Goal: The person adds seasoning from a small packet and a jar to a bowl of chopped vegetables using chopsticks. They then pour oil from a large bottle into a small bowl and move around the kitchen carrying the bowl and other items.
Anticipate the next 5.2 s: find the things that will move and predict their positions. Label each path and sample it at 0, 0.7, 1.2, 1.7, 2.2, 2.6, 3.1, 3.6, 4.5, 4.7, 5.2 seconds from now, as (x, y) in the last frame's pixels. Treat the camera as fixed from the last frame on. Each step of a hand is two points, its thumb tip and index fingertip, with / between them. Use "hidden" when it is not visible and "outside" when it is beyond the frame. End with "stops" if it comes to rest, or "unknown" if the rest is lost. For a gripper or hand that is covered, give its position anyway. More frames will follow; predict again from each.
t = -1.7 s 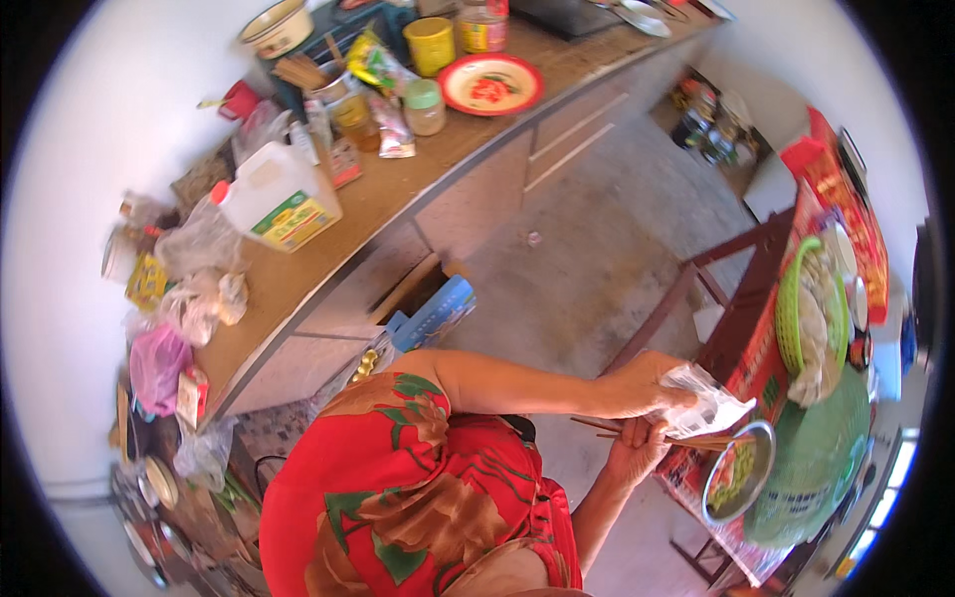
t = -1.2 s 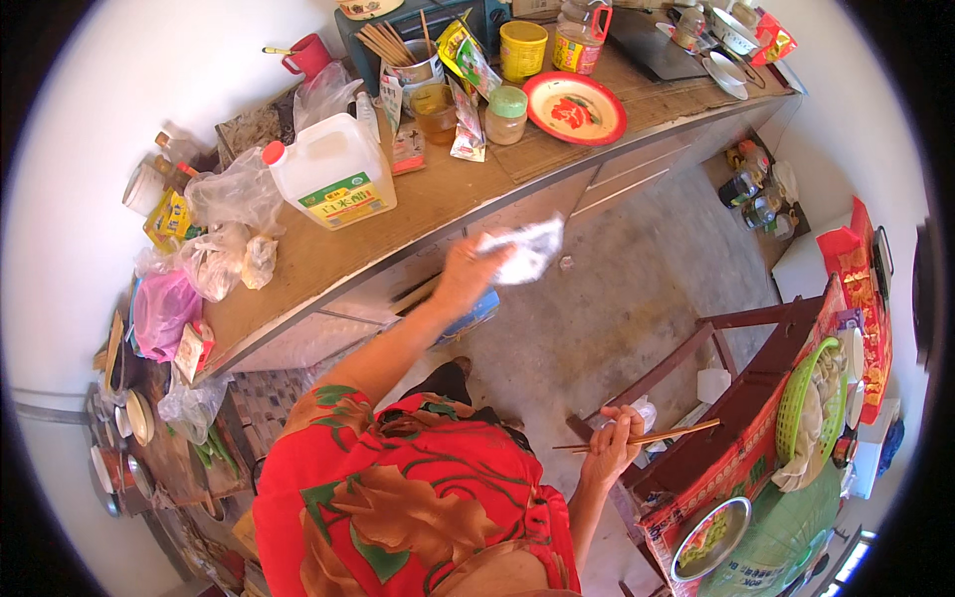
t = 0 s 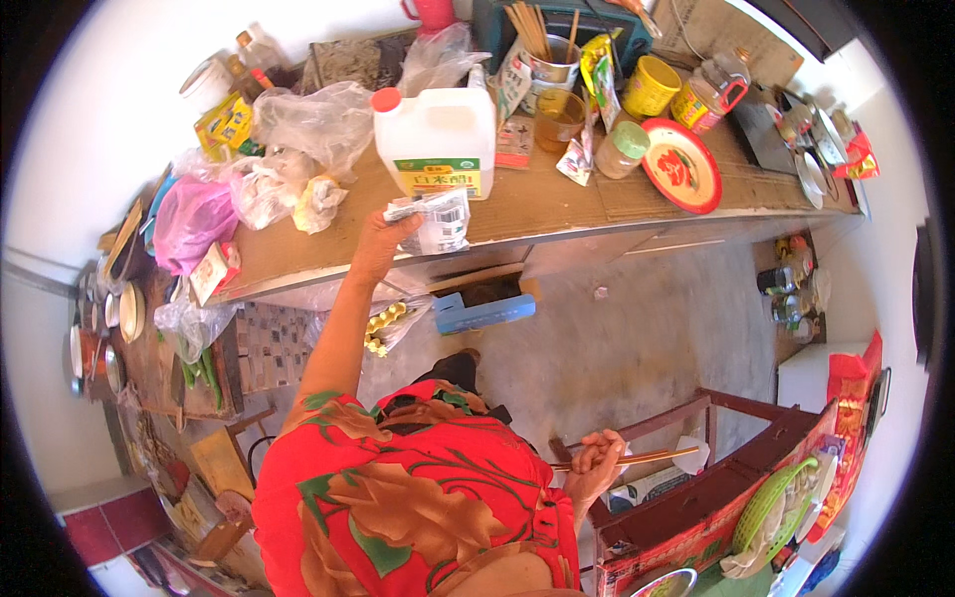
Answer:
white seasoning bag with dark print: (434, 222) (397, 202) stops
clear seasoning packet with pink print: (579, 152) (579, 152) (579, 152) (579, 152) (579, 152) (579, 152) (585, 130) (611, 173) outside outside outside
pair of wooden chopsticks: (625, 460) (619, 451) (623, 455) (623, 464) (619, 478) (602, 480) (602, 507) (601, 520) outside outside outside
left hand: (420, 219)/(424, 207) (387, 192)/(385, 169) (391, 209)/(349, 192) (474, 266)/(460, 241) (538, 204)/(536, 182) (534, 173)/(532, 155) (590, 151)/(571, 153) (598, 189)/(598, 195) outside outside outside
right hand: (623, 443)/(610, 434) (612, 437)/(598, 429) (615, 440)/(603, 432) (623, 450)/(604, 441) (625, 461)/(607, 454) (604, 463)/(586, 455) (605, 490)/(589, 482) (598, 494)/(587, 486) outside outside outside

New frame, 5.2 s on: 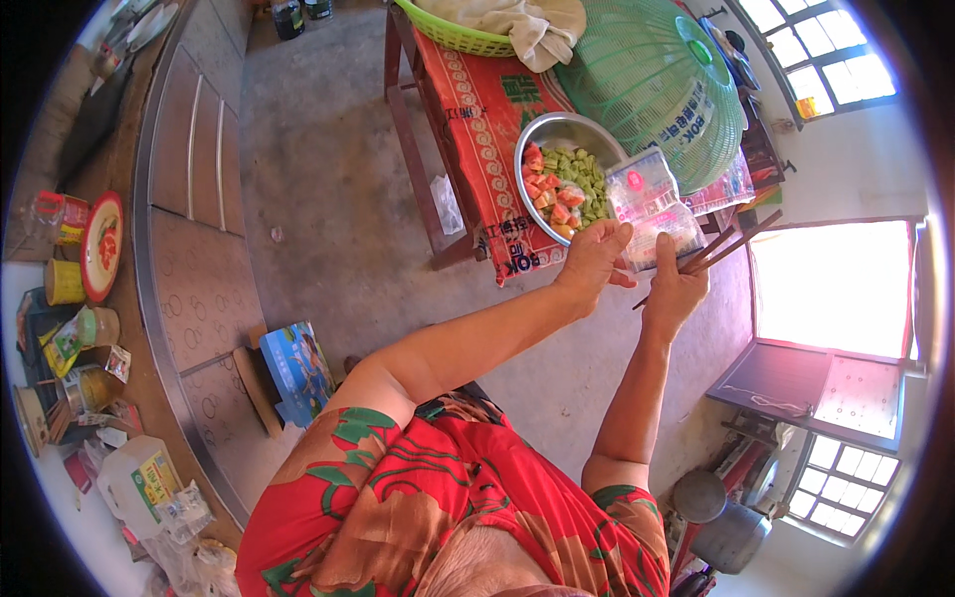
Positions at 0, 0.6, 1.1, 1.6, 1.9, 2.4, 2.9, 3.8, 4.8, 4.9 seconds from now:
pair of wooden chopsticks: (704, 260) (702, 265) (703, 267) (703, 270) (703, 259) (699, 262) (698, 257) (692, 276) (684, 279) (672, 285)
left hand: (628, 225)/(630, 239) (623, 219)/(633, 236) (625, 208)/(633, 225) (623, 209)/(634, 216) (626, 221)/(636, 230) (620, 221)/(631, 232) (618, 209)/(633, 222) (613, 213)/(630, 231) (608, 221)/(626, 231) (609, 229)/(618, 246)
right hand: (667, 238)/(672, 237) (666, 235)/(670, 242) (662, 238)/(668, 238) (664, 238)/(669, 241) (662, 235)/(670, 237) (657, 239)/(664, 238) (656, 231)/(662, 233) (648, 251)/(654, 251) (647, 251)/(649, 259) (647, 259)/(650, 267)

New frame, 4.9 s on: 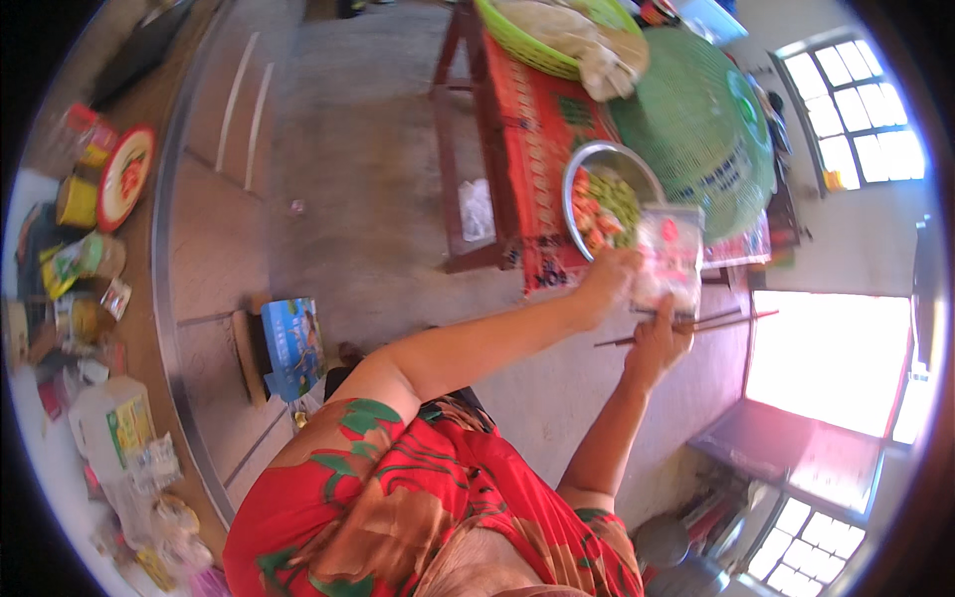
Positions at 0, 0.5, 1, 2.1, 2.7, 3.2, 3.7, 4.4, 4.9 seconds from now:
clear seasoning packet with pink print: (667, 260) (621, 266) (225, 231) (105, 324) stops
pair of wooden chopsticks: (686, 327) (591, 319) (449, 269) (346, 253) (377, 266) (399, 322) (398, 277) (479, 333) (527, 350)
glass jar of brown spice powder: (109, 257) (109, 257) (109, 257) (109, 257) (110, 254) (113, 245) (149, 263) (471, 334) (479, 344)
light green jar lid: (91, 252) (91, 252) (91, 252) (91, 252) (95, 250) (102, 240) (139, 253) (501, 334) (553, 348)
left hand: (638, 263)/(644, 281) (635, 287)/(624, 280) (208, 273)/(206, 261) (144, 325)/(123, 337) (125, 239)/(97, 271) (130, 228)/(100, 256) (173, 257)/(125, 261) (466, 346)/(481, 294) (471, 377)/(492, 310)
right hand: (668, 298)/(669, 306) (616, 289)/(603, 293) (412, 271)/(409, 265) (318, 266)/(321, 267) (355, 270)/(349, 278) (374, 320)/(370, 331) (342, 297)/(354, 272) (470, 345)/(501, 291) (520, 377)/(550, 300)

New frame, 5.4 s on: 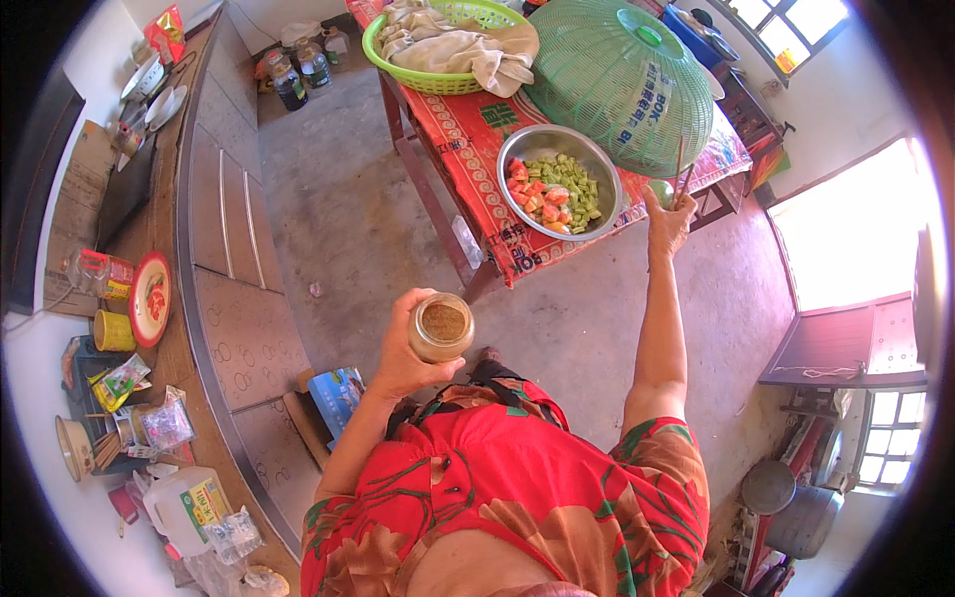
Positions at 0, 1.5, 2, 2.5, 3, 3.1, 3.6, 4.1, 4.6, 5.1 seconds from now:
pair of wooden chopsticks: (682, 182) (587, 221) (480, 307) (505, 300) (561, 265) (576, 259) (637, 222) (633, 225) (592, 255) (586, 257)
glass jar of brown spice powder: (440, 328) (391, 315) (394, 320) (408, 308) (469, 260) (485, 243) (491, 204) (465, 219) (496, 238) (502, 242)
light green jar lid: (660, 194) hidden (631, 189) stops
left hand: (462, 363)/(432, 295) (418, 332)/(374, 279) (410, 338)/(383, 290) (415, 327)/(397, 278) (457, 275)/(461, 226) (470, 261)/(477, 210) (483, 227)/(476, 173) (463, 241)/(448, 188) (486, 260)/(485, 208) (492, 256)/(491, 211)
right hand: (644, 189)/(677, 196) (648, 184)/(616, 208) (435, 321)/(442, 301) (459, 305)/(469, 295) (540, 242)/(534, 251) (564, 235)/(554, 244) (652, 205)/(643, 211) (619, 202)/(620, 206) (554, 243)/(558, 245) (569, 236)/(563, 243)

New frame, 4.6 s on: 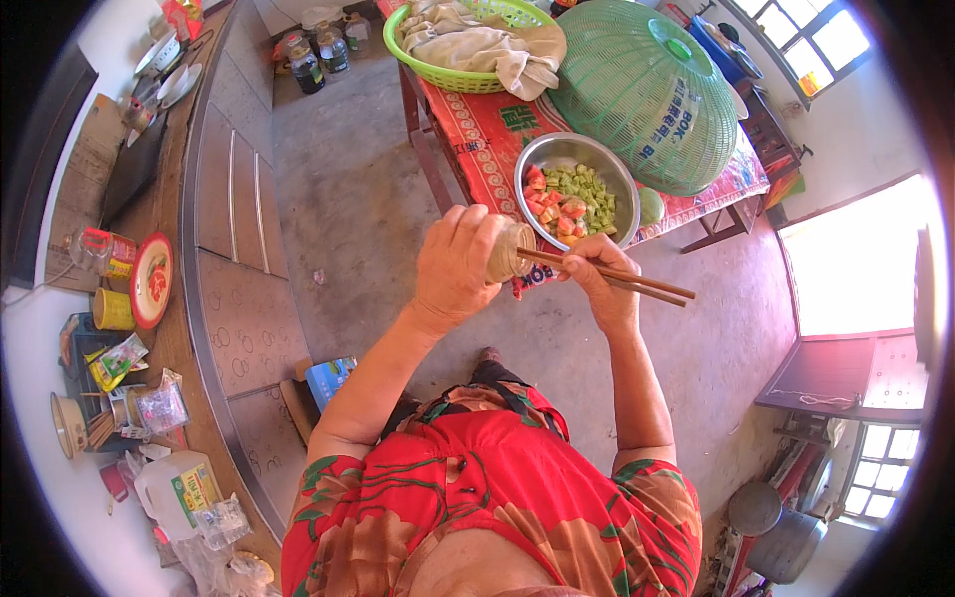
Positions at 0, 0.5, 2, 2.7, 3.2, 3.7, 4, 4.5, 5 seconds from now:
pair of wooden chopsticks: (606, 275) (599, 275) (628, 248) (717, 263) (656, 199) (683, 254) (564, 240) (343, 310) (275, 335)
glass jar of brown spice powder: (509, 251) (516, 256) (513, 230) (501, 244) (426, 270) (356, 290) (376, 302) (328, 355) (257, 394)
light green jar lid: (649, 206) (649, 206) (649, 206) (649, 206) (666, 204) (682, 203) (501, 247) (324, 343) (254, 381)
left hand: (496, 269)/(500, 218) (503, 266)/(506, 221) (513, 256)/(497, 200) (511, 271)/(480, 216) (462, 283)/(395, 234) (423, 295)/(341, 252) (431, 310)/(368, 263) (377, 337)/(324, 311) (318, 370)/(268, 350)
right hand: (568, 259)/(571, 261) (584, 252)/(577, 259) (642, 231)/(633, 237) (751, 264)/(722, 265) (645, 221)/(662, 195) (675, 211)/(708, 198) (516, 284)/(512, 192) (359, 349)/(324, 289) (287, 378)/(264, 326)

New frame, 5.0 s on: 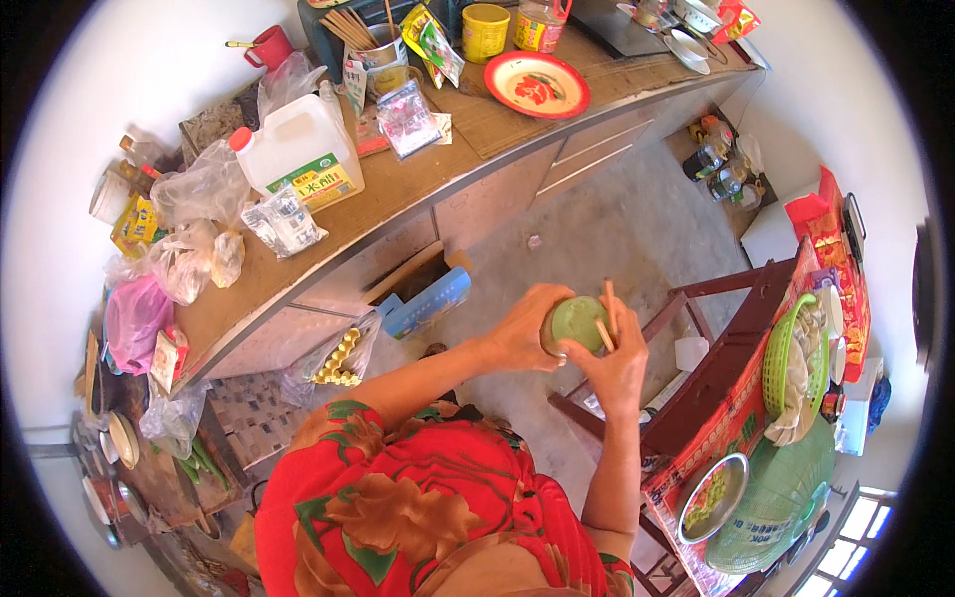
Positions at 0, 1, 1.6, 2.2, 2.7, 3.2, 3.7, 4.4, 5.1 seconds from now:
pair of wooden chopsticks: (607, 321) (584, 231) (589, 238) (666, 412) (644, 496) (639, 509) (630, 494) (658, 506) hidden
glass jar of brown spice powder: (564, 328) (519, 235) (531, 241) (490, 138) (478, 128) stops
light green jar lid: (579, 324) (532, 228) (542, 232) (495, 123) (473, 109) stops
left hand: (560, 356)/(573, 300) (531, 277)/(530, 217) (538, 281)/(536, 219) (503, 160)/(476, 118) (485, 138)/(452, 103) (473, 178)/(459, 152) (469, 189)/(472, 168) (445, 66)/(436, 56) (422, 52)/(391, 51)
right hand: (564, 341)/(606, 301) (526, 252)/(556, 212) (532, 260)/(565, 218) (659, 385)/(630, 378) (641, 483)/(639, 484) (640, 490)/(649, 499) (627, 496)/(652, 484) (658, 493)/(668, 485) (640, 512)/(653, 512)

